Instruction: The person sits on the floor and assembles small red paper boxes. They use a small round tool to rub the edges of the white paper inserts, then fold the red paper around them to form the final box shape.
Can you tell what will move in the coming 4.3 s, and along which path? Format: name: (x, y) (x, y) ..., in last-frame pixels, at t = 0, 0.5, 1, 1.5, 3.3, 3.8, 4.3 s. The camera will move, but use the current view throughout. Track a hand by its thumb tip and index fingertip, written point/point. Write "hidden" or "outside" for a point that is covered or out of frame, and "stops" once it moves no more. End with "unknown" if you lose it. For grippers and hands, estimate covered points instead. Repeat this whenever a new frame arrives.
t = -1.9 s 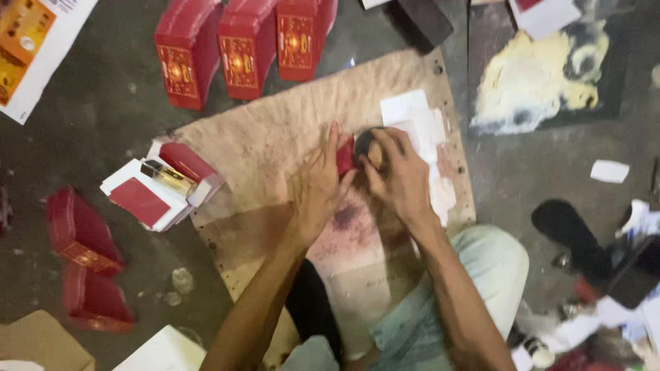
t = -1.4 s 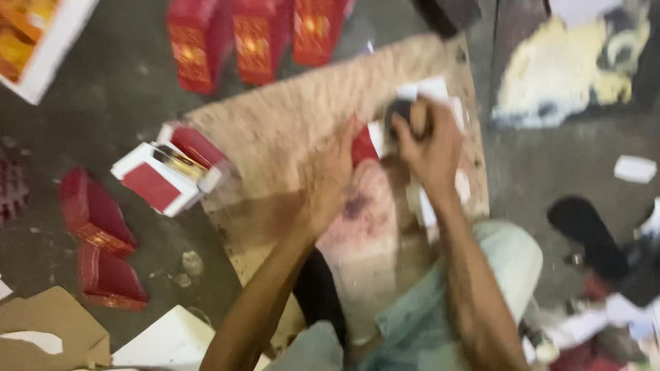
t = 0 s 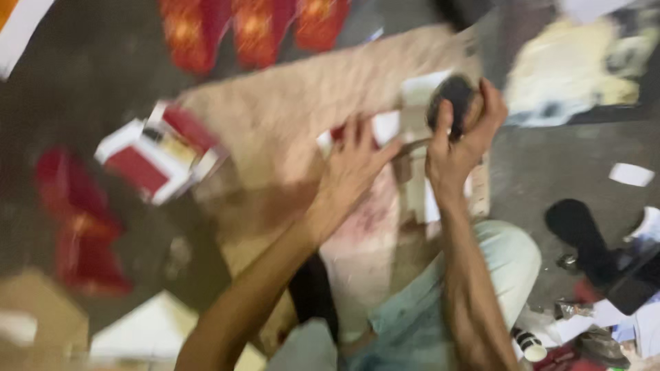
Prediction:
round black brush with wooden knob: (454, 105) (422, 139) (542, 98) (539, 105) stops
stack of narrow red-and-white box blanks: (371, 131) (384, 129) (398, 120) (377, 147) hidden (147, 30) (147, 30)
small stack of narrow red-and-white box blanks: hidden hidden hidden hidden (86, 47) (96, 67) (96, 67)
stack of wide red-and-white box blanks: (136, 167) (136, 167) (136, 167) (136, 167) (136, 167) (136, 167) (89, 184)
left hand: (366, 162)/(398, 137) (373, 152)/(352, 105) (363, 147)/(368, 132) (376, 161)/(359, 115) (62, 8)/outside (107, 118)/(75, 117) (141, 193)/(108, 183)
right hand: (454, 86)/(495, 66) (405, 133)/(434, 106) (524, 105)/(561, 81) (392, 157)/(408, 124) unknown

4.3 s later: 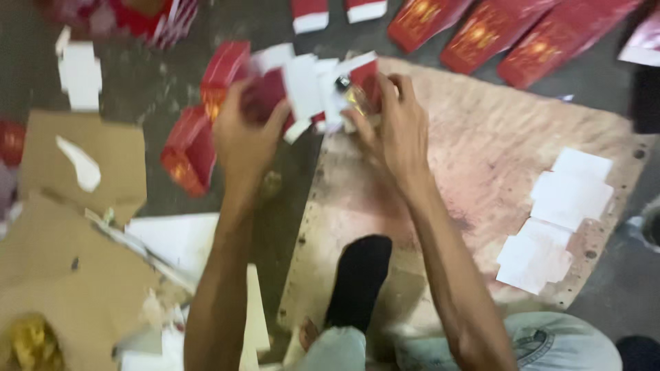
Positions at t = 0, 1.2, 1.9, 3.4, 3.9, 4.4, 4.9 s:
round black brush with wooden knob: (652, 227) (652, 227) (652, 227) (652, 227) outside outside outside
stack of wide red-and-white box blanks: (274, 88) (432, 237) (426, 244) (476, 249) (478, 243) (474, 230) (482, 241)
left hand: (301, 119)/(277, 96) (417, 238)/(430, 220) (418, 242)/(420, 234) (452, 256)/(452, 236) (452, 251)/(447, 220) (428, 260)/(461, 256) (448, 265)/(463, 253)
right hand: (360, 120)/(384, 94) (429, 234)/(462, 221) (442, 257)/(446, 252) (470, 259)/(514, 267) (471, 257)/(504, 255) (470, 244)/(517, 232) outside

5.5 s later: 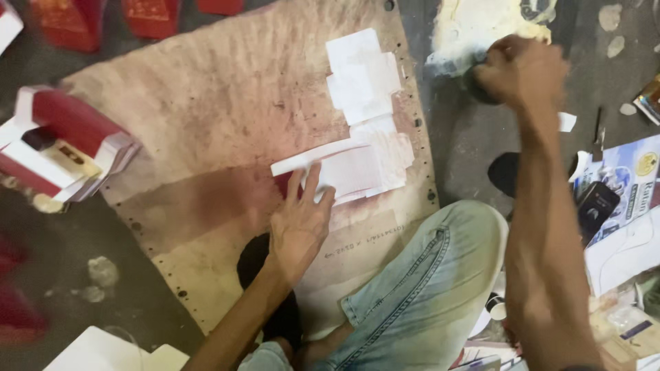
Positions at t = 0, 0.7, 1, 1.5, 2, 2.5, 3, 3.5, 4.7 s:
round black brush with wooden knob: (487, 80) (404, 184) (344, 191) (383, 167) (364, 164) (385, 147) (417, 176) (364, 156) (471, 55)
left hand: (320, 212)/(326, 198) (330, 205)/(303, 152) (323, 201)/(304, 149) (305, 210)/(333, 186) (313, 210)/(342, 182) (305, 210)/(340, 181) (311, 206)/(341, 179) (330, 200)/(309, 150) (318, 185)/(322, 173)
right hand: (470, 53)/(483, 39) (378, 191)/(395, 160) (334, 191)/(348, 162) (370, 167)/(382, 142) (363, 178)/(377, 153) (382, 173)/(386, 145) (391, 176)/(423, 159) (340, 161)/(367, 134) (360, 191)/(358, 145)

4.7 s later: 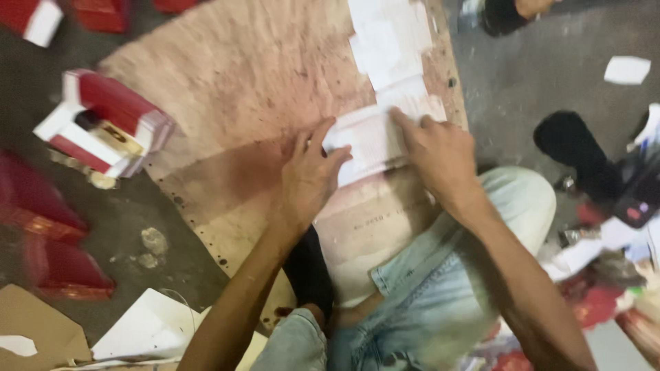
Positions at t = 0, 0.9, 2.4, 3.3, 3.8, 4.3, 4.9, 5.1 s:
stack of wide red-and-white box blanks: (366, 142) (372, 150) (302, 194) (298, 213) (283, 206) (284, 205) (274, 186) (286, 195)
left hand: (346, 156)/(349, 144) (336, 163)/(345, 132) (277, 215)/(265, 195) (283, 222)/(277, 203) (273, 227)/(272, 207) (267, 222)/(255, 210) (260, 215)/(256, 199) (271, 218)/(262, 200)
right hand: (389, 161)/(386, 113) (371, 203)/(399, 170) (331, 187)/(324, 184) (329, 200)/(324, 191) (323, 209)/(325, 185) outside/(286, 361) (326, 210)/(326, 197) (329, 198)/(325, 185)

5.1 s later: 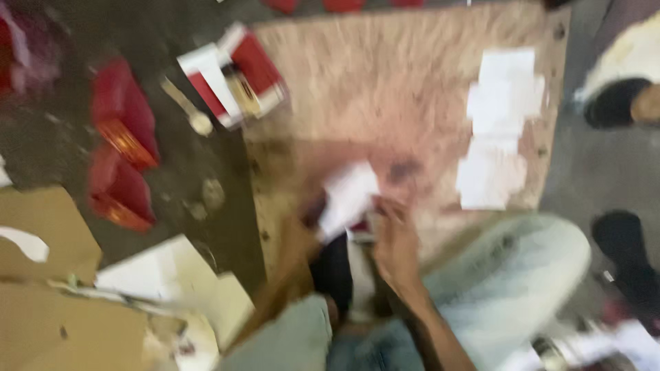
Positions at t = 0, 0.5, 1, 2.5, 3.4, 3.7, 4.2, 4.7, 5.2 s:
stack of wide red-and-white box blanks: (345, 200) (337, 189) (331, 195) (346, 210) (346, 217) (342, 205) (334, 193) (329, 193) (332, 200)
right hand: (386, 217)/(383, 204) (380, 219)/(380, 204) (374, 224)/(371, 215) (380, 213)/(372, 198) (376, 224)/(371, 207) (375, 221)/(377, 200) (371, 220)/(371, 205) stops

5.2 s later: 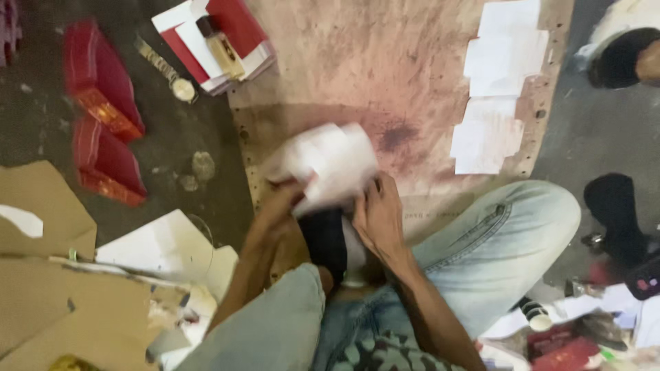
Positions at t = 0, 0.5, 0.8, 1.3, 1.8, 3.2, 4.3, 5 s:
stack of wide red-and-white box blanks: (325, 167) (333, 176) (334, 175) (313, 165) (328, 162) (332, 169) (332, 179) (332, 176)
left hand: (313, 174)/(310, 161) (319, 179)/(316, 164) (318, 179)/(301, 156) (300, 169)/(293, 153) (317, 177)/(310, 160) (324, 178)/(315, 161) (324, 180)/(317, 164) (321, 176)/(308, 158)
right hand: (361, 187)/(364, 170) (360, 190)/(362, 171) (355, 185)/(357, 162) (342, 215)/(353, 189) (363, 192)/(358, 175) (370, 182)/(366, 166) (362, 184)/(361, 166) (361, 189)/(359, 174)

